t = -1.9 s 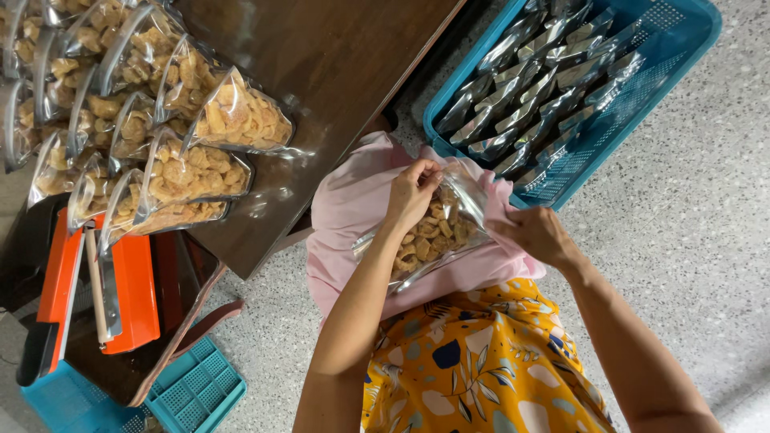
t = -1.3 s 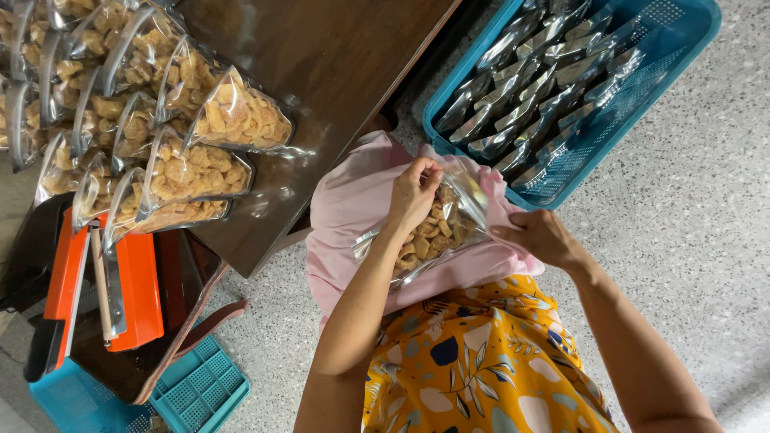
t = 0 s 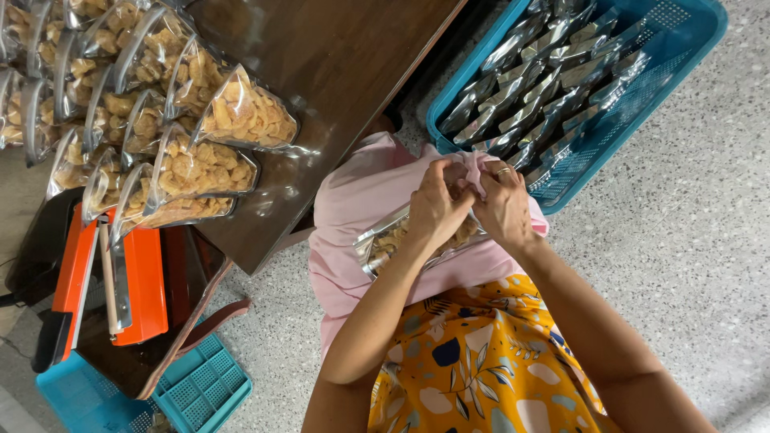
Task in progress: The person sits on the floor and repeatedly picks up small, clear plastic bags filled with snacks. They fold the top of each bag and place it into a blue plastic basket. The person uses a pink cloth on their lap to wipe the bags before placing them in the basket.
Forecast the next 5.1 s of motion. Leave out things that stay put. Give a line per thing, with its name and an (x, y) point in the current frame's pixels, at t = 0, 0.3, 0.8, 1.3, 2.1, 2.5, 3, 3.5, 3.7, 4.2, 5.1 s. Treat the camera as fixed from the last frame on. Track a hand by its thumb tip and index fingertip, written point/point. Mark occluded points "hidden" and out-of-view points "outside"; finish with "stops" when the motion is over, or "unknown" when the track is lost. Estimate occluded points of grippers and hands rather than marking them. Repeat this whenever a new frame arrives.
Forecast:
pink cloth: (367, 210) (368, 212) (365, 210) (444, 272) (430, 243) (433, 232) (432, 240) stops
clear and foil snack bag: (415, 238) (432, 236) (429, 228) (424, 242) outside outside outside stops
clear and foil snack bag: hidden hidden hidden outside outside outside outside outside outside outside (444, 150)
left hand: (470, 193)/(452, 163) (448, 176)/(448, 164) (442, 168)/(444, 168) (467, 205)/(467, 188) outside outside outside (413, 85)/(401, 53) (405, 85)/(398, 61) (400, 89)/(395, 70) (430, 155)/(429, 147)
right hand: (472, 189)/(480, 177) (462, 186)/(467, 176) (474, 204)/(481, 205) (498, 228)/(503, 219) (497, 221)/(497, 217) (508, 215)/(507, 200) (521, 183)/(524, 175) outside outside outside (523, 117)/(508, 107)

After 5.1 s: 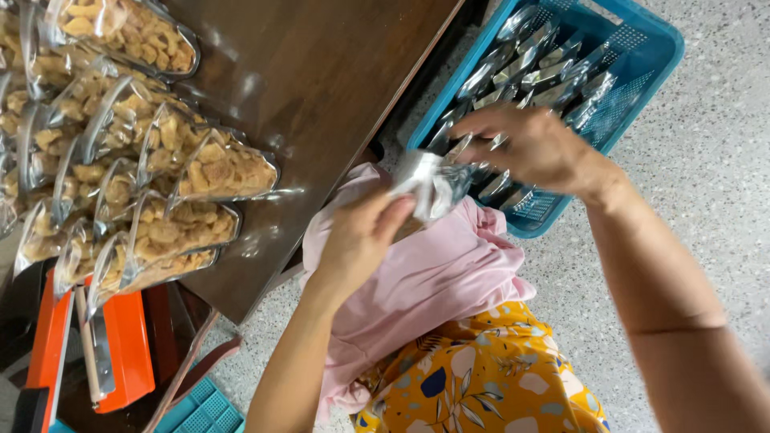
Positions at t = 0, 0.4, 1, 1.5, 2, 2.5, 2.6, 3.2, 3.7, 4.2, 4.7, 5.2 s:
pink cloth: (421, 274) (428, 270) (453, 249) (438, 267) (433, 257) (428, 249) (420, 223) (457, 246) (386, 236) (405, 295) (444, 292) (450, 291)
clear and foil snack bag: (423, 190) (359, 238) (375, 221) (399, 222) (396, 230) (374, 256) (361, 274) (419, 219) (401, 277) (404, 237) (412, 265) (424, 262)
left hand: (406, 211)/(406, 200) (313, 273)/(319, 271) (321, 261)/(328, 257) (360, 257)/(368, 252) (359, 255)/(367, 262) (356, 280)/(364, 277) (355, 286)/(361, 277) (387, 295)/(390, 289) (379, 326)/(388, 309) (330, 265)/(334, 239) (413, 210)/(411, 204) (411, 217)/(415, 208)
right hand: (489, 170)/(474, 160) (484, 220)/(478, 225) (665, 159)/(592, 155) (541, 237)/(514, 209) (461, 299)/(444, 264) (412, 325)/(408, 298) (373, 291)/(379, 268) (631, 203)/(602, 190) (387, 258)/(375, 246) (450, 221)/(453, 235) (473, 252)/(460, 228) (426, 213)/(433, 213)

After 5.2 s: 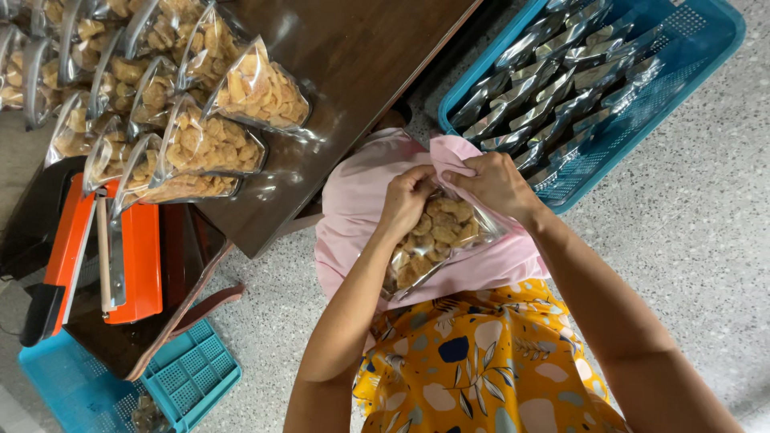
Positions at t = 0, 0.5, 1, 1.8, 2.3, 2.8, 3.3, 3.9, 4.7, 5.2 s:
pink cloth: (463, 262) (458, 272) (465, 259) (477, 254) (478, 253) (468, 261) (469, 267) (471, 261) (425, 240) (428, 238)
clear and foil snack bag: (436, 235) (438, 239) (431, 235) (434, 238) (437, 241) (438, 243) (439, 243) (437, 237) (377, 124) outside
left hand: (436, 181)/(441, 173) (447, 190)/(448, 181) (431, 175)/(432, 176) (448, 173)/(435, 175) (461, 192)/(436, 163) (452, 193)/(444, 164) (444, 186)/(449, 177) (447, 178)/(448, 179) (344, 98)/(351, 100) outside
right hand: (453, 179)/(458, 182) (483, 206)/(492, 215) (495, 229)/(508, 232) (567, 229)/(568, 225) (508, 213)/(509, 194) (464, 193)/(467, 180) (459, 190)/(466, 189) (494, 227)/(497, 221) (520, 207)/(529, 209) (493, 203)/(496, 207)

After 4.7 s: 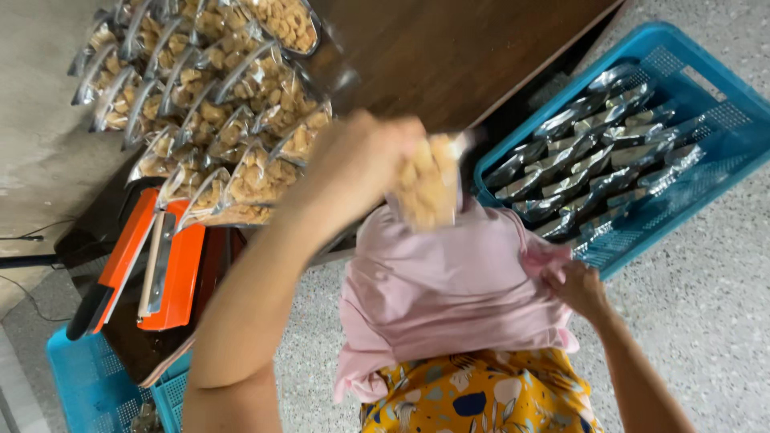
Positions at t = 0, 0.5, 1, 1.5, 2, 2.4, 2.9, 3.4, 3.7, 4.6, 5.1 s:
pink cloth: (448, 286) (451, 285) (449, 289) (487, 279) (492, 281) (492, 281) (492, 281) (492, 281) (467, 298) (525, 292) (506, 296)
clear and foil snack bag: (427, 180) (303, 15) (308, 25) (313, 32) stops
clear and foil snack bag: hidden hidden hidden (627, 223) (618, 198) (634, 185) (563, 227) (494, 248) (492, 242) (487, 246) (487, 248)
left hand: (404, 156)/(409, 158) outside (285, 0)/outside (506, 209)/(485, 214) (496, 231)/(497, 215) (497, 228)/(497, 224) (470, 267)/(449, 241) (412, 256)/(416, 243) (412, 253)/(414, 244) stops
right hand: (548, 271)/(556, 274) (521, 262)/(523, 267) (569, 274)/(557, 277) (670, 302)/(669, 326) (567, 253)/(565, 247) (586, 242)/(589, 241) (467, 284)/(467, 268) (629, 238)/(629, 240) (597, 268)/(588, 288) (756, 254)/(710, 238) (674, 282)/(685, 268)

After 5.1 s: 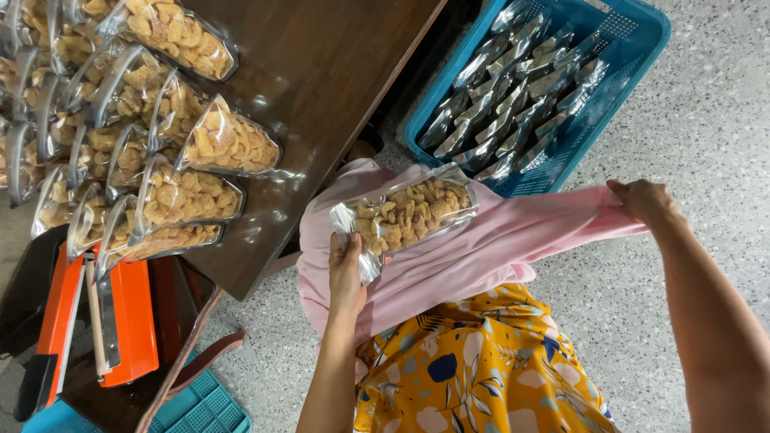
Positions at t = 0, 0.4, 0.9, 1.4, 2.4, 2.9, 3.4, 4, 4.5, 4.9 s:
pink cloth: (457, 253) (456, 256) (435, 258) (400, 219) (416, 262) (390, 203) (382, 211) (399, 223) (419, 236) (440, 239)
clear and foil snack bag: (407, 214) (402, 215) (393, 218) (340, 254) (370, 229) (376, 256) (383, 265) (367, 280) (352, 266) (374, 252)
left hand: (355, 236)/(358, 229) (356, 237)/(358, 231) (359, 235)/(359, 234) (364, 249)/(360, 234) (363, 243)/(364, 239) (382, 285)/(375, 279) (383, 286)/(385, 284) (384, 285)/(382, 279) (385, 263)/(381, 260) (373, 263)/(372, 258)
right hand: (605, 191)/(612, 174) (638, 201)/(608, 190) (611, 210)/(570, 206) (378, 252)/(380, 236) (415, 191)/(420, 188) (585, 242)/(557, 240) (445, 207)/(438, 191) (404, 245)/(391, 234) (453, 311)/(443, 297) (471, 271)/(462, 264)

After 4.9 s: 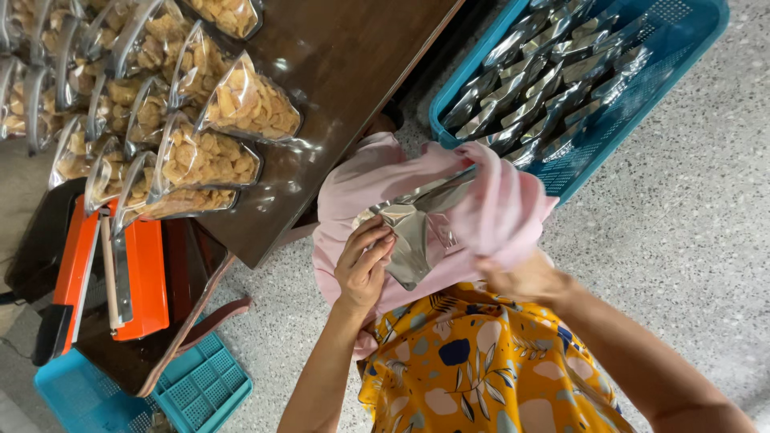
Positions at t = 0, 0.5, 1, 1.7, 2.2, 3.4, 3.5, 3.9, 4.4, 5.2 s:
pink cloth: (469, 223) (476, 225) (458, 198) (470, 255) (373, 209) (369, 211) (370, 210) (372, 206) stops
clear and foil snack bag: (419, 229) (415, 227) (404, 257) (439, 229) (441, 229) (438, 228) (439, 231) (441, 231) (440, 231) (423, 237)
left hand: (394, 241)/(394, 236) (393, 245)/(393, 242) (395, 282)/(394, 270) (452, 173)/(445, 168) (456, 176)/(458, 169) (447, 171)/(443, 167) (457, 174)/(445, 165) (472, 184)/(448, 161) (470, 179)/(446, 169) (472, 181)/(456, 165)
right hand: (491, 259)/(482, 251) (497, 261)/(493, 240) (543, 166)/(502, 160) (556, 202)/(530, 198) (488, 206)/(497, 210) (517, 234)/(519, 240) (550, 232)/(545, 241) (528, 214)/(519, 200) (495, 209)/(496, 189) (478, 196)/(486, 179)

